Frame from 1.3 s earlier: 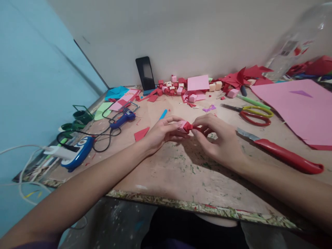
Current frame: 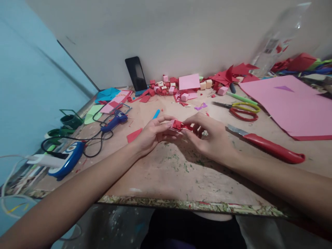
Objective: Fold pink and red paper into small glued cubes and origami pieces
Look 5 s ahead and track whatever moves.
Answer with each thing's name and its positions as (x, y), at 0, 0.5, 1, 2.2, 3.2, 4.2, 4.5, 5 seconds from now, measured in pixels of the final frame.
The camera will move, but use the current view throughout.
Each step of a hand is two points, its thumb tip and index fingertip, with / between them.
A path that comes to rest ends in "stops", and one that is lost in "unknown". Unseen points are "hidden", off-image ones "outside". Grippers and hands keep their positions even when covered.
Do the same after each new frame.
pink and red paper cube figure: (176, 126) (177, 126) (177, 127) (176, 124) (175, 121) (174, 124) (173, 123) (168, 123)
right hand: (185, 130)/(182, 129) (185, 130)/(182, 124) (183, 130)/(182, 127) (183, 127)/(182, 125) (181, 131)/(176, 125) (181, 134)/(174, 129) (182, 132)/(175, 127) (189, 120)/(185, 124)

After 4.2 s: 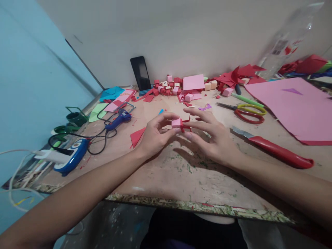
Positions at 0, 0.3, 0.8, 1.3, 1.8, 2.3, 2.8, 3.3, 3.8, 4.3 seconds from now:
pink and red paper cube figure: (179, 124) (178, 123) (173, 123) (175, 127) (177, 130) (178, 131) (178, 128) (178, 127) (184, 149) (185, 168)
blue marker pen: (161, 112) (161, 112) (161, 112) (161, 112) (161, 112) (161, 112) (161, 112) (161, 112) (161, 112) (151, 128)
left hand: (182, 130)/(179, 120) (182, 129)/(179, 119) (180, 128)/(175, 117) (189, 148)/(177, 124) (185, 142)/(182, 129) (184, 137)/(185, 130) (184, 134)/(185, 127) (186, 135)/(185, 126) (192, 163)/(194, 150) (190, 186)/(195, 174)
right hand: (186, 134)/(179, 129) (187, 132)/(180, 127) (194, 120)/(189, 124) (185, 129)/(181, 130) (184, 132)/(182, 137) (184, 133)/(183, 138) (184, 132)/(183, 136) (185, 131)/(185, 136) (193, 120)/(194, 128) (151, 132)/(146, 133)

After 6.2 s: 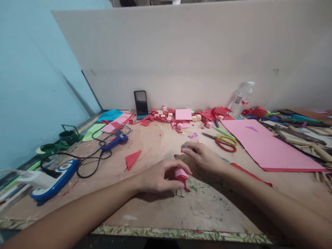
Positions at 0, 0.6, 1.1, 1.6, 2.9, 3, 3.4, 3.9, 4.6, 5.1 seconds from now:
pink and red paper cube figure: (182, 176) (182, 176) (182, 167) (178, 162) (174, 153) stops
blue marker pen: (187, 147) (208, 149) (196, 137) (200, 137) (196, 147) (197, 144) (192, 151) stops
left hand: (188, 189)/(190, 178) (189, 190)/(191, 178) (186, 177)/(189, 166) (182, 164)/(184, 157) (179, 157)/(175, 150) (178, 158)/(174, 150) (177, 159)/(177, 149) stops
right hand: (181, 149)/(183, 157) (193, 135)/(192, 126) (192, 141)/(193, 132) (189, 141)/(188, 136) (184, 144)/(179, 139) (191, 137)/(181, 137) (181, 151)/(181, 148) (180, 153)/(180, 151) stops

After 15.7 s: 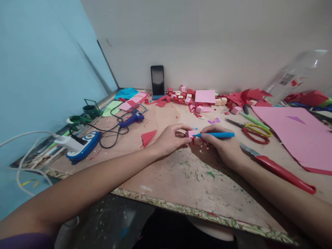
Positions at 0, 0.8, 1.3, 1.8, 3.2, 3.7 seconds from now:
pink and red paper cube figure: (192, 135) (192, 135) (193, 137) (198, 152) stops
blue marker pen: (215, 135) (216, 134) (234, 121) (221, 126) (207, 134) (208, 129)
translucent blue pen cap: (195, 129) (195, 129) (195, 129) (195, 129) (189, 137) (188, 133)
left hand: (192, 141)/(194, 133) (193, 142)/(195, 133) (194, 142)/(195, 134) (196, 144)/(198, 139) (190, 135)/(190, 133) (188, 139)/(191, 132)
right hand: (200, 136)/(201, 136) (201, 134)/(202, 134) (217, 121)/(219, 124) (209, 125)/(207, 122) (196, 135)/(192, 129) (197, 132)/(194, 130)

